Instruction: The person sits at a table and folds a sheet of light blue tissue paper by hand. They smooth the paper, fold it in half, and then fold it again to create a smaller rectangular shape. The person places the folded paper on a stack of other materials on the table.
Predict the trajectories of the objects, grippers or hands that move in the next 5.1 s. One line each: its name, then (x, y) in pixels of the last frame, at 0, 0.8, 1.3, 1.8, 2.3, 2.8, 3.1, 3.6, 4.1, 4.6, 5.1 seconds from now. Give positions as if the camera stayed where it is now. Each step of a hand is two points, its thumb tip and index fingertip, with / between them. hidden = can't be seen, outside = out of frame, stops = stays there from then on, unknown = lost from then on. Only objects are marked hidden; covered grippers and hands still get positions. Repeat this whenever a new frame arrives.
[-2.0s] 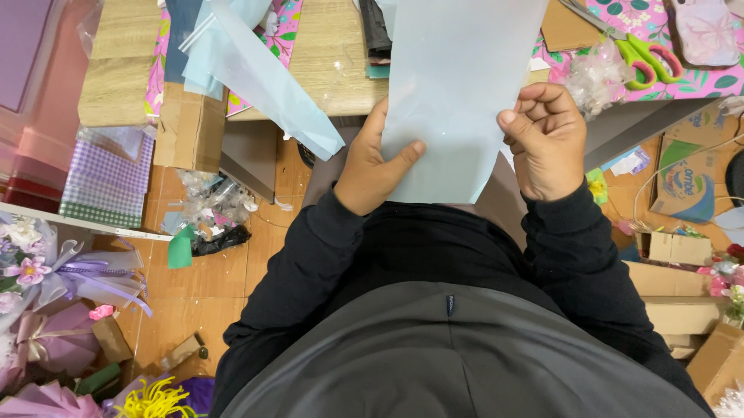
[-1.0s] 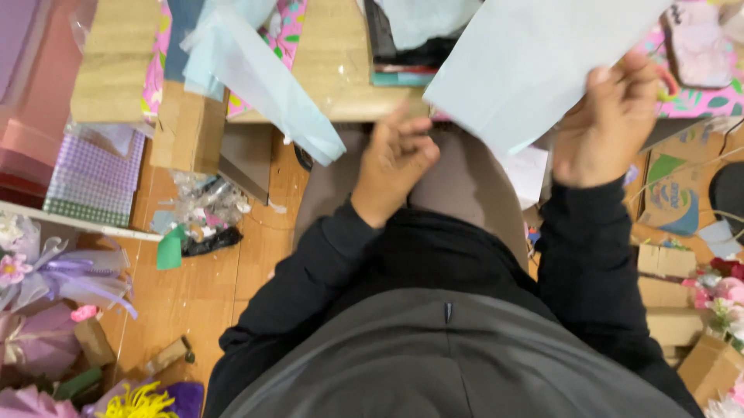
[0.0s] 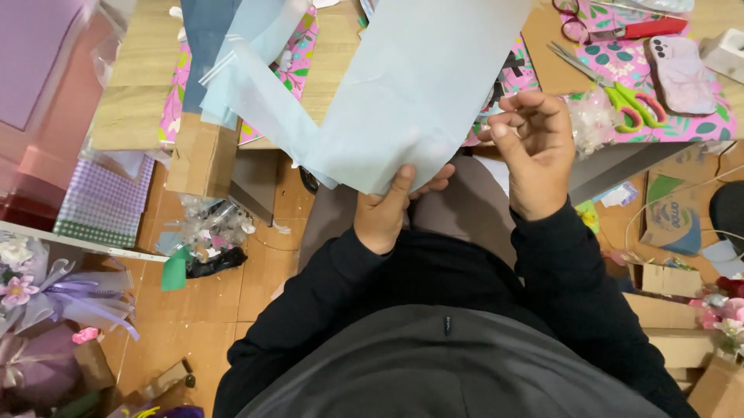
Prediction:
light blue tissue paper sheet: (424, 75) (456, 56) (517, 87) (531, 138) (539, 144) (493, 151) (461, 191) (436, 182) (457, 121) (466, 115) (427, 103)
left hand: (409, 161)/(440, 155) (397, 275)/(393, 142) (433, 183)/(450, 154) (431, 186)/(450, 170) (436, 189)/(455, 179) (417, 176)/(427, 171) (401, 177)/(431, 171) (363, 148)/(360, 146) (349, 155)/(271, 113) (438, 174)/(441, 154) (411, 150)/(403, 163)
right hand: (495, 124)/(524, 97) (470, 152)/(478, 145) (460, 155)/(470, 153) (459, 173)/(472, 171) (467, 191)/(477, 182) (518, 182)/(556, 151) (479, 191)/(500, 154) (507, 170)/(510, 162) (541, 140)/(546, 131) (529, 142)/(541, 124) (445, 207)/(490, 192)

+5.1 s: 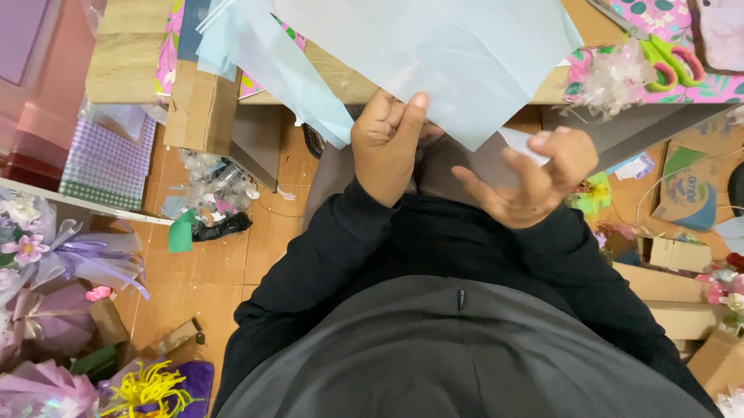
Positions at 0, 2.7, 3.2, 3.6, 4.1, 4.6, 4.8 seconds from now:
light blue tissue paper sheet: (442, 46) outside outside outside hidden hidden hidden
light blue tissue paper sheet: (288, 75) (255, 61) (266, 47) (308, 52) (273, 104) (307, 70) (325, 54)
strip of clear tape: hidden hidden hidden hidden hidden (438, 155) (460, 160)
left hand: (423, 99)/(414, 115) (299, 102)/(273, 83) (305, 112)/(281, 89) (323, 122)/(279, 80) (392, 132)/(397, 122) (407, 133)/(422, 100) (438, 159)/(434, 149)

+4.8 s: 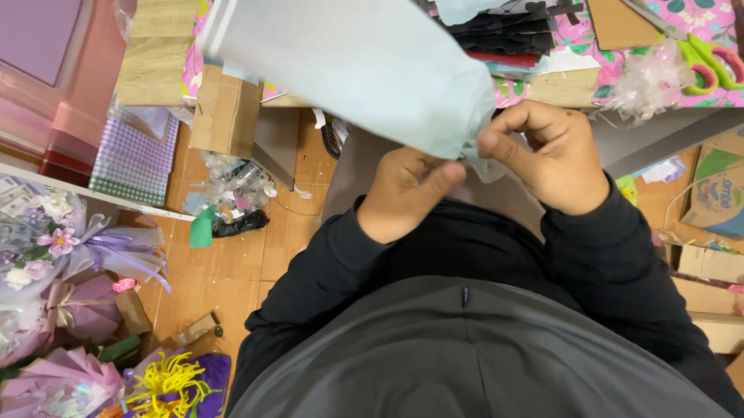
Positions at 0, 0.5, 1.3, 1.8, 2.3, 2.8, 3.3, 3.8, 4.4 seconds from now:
light blue tissue paper sheet: (355, 64) (447, 61) (487, 88) (444, 69) (368, 55) (405, 59) (412, 49) (430, 56) (493, 63)
strip of clear tape: (486, 167) (472, 166) (481, 177) (502, 152) hidden hidden hidden hidden hidden
left hand: (464, 168)/(460, 157) (453, 151)/(450, 174) (443, 142)/(460, 131) (396, 116)/(402, 136) (338, 104)/(336, 146) (370, 106)/(361, 146) (377, 101)/(378, 131) (388, 105)/(385, 142) (434, 127)/(452, 122)
right hand: (480, 137)/(485, 141) (455, 147)/(461, 149) (460, 153)/(475, 159) (518, 137)/(523, 140) outside (679, 76)/(683, 64) (646, 69)/(660, 57) (679, 53)/(700, 30) (593, 70)/(601, 40)

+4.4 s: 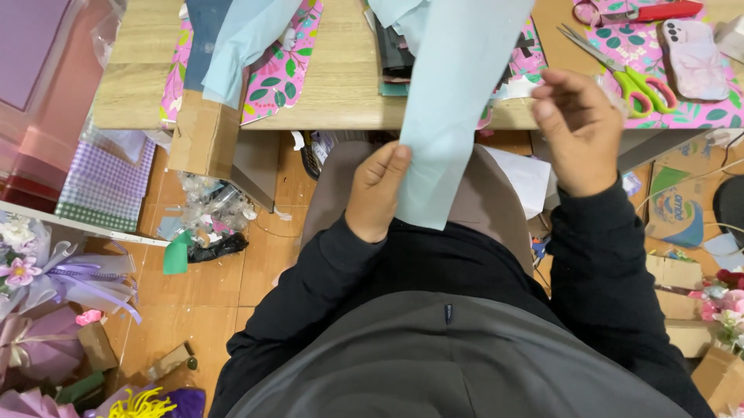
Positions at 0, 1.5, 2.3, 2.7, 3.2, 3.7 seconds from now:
light blue tissue paper sheet: (456, 93) (421, 100) outside outside outside (447, 11)
left hand: (405, 151)/(422, 145) (393, 147)/(400, 125) (373, 1)/outside (376, 3)/outside outside (433, 43)/(424, 1)
right hand: (542, 100)/(548, 74) (432, 145)/(453, 105) outside outside outside (477, 20)/outside

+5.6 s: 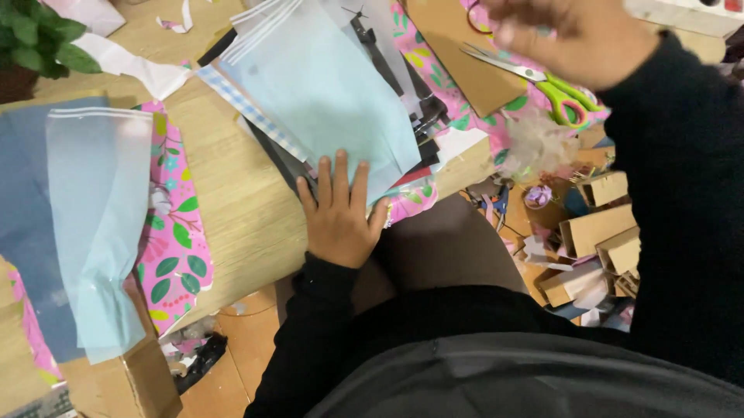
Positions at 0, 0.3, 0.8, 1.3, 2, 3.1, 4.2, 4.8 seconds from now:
crumpled wad of clear tape: (537, 145) (527, 149) (551, 187) (587, 224) (416, 334) (264, 385) (270, 375) (197, 363)
left hand: (388, 198)/(364, 162) (393, 198)/(368, 161) (394, 192)/(366, 156) (447, 247)/(431, 214) (427, 340)/(387, 311) (261, 400)/(267, 390) (272, 370)/(284, 375) (176, 374)/(208, 377)
right hand: (507, 86)/(494, 35) (506, 181)/(509, 124) (536, 188)/(547, 181) (601, 234)/(595, 199) (477, 320)/(482, 288) (238, 391)/(207, 391) (260, 359)/(249, 358) (264, 359)/(252, 357)

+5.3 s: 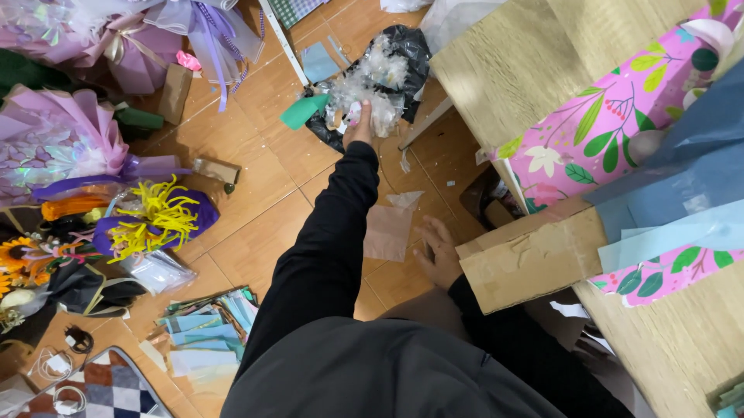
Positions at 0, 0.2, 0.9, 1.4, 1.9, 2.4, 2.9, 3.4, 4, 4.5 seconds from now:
crumpled wad of clear tape: (379, 114) (381, 102) (384, 64) (388, 57) (397, 70) (397, 70) hidden hidden hidden hidden
left hand: (376, 97)/(362, 126) (374, 94)/(370, 118) (374, 84)/(368, 70) (383, 72)/(383, 61) (386, 58)/(385, 42) (353, 228)/(354, 224) outside outside outside outside
right hand: (414, 249)/(413, 229) (414, 251)/(413, 230) (419, 251)/(415, 237) (420, 252)/(418, 231) (420, 254)/(417, 242) (417, 265)/(414, 253) (441, 368)/(441, 342) outside outside outside

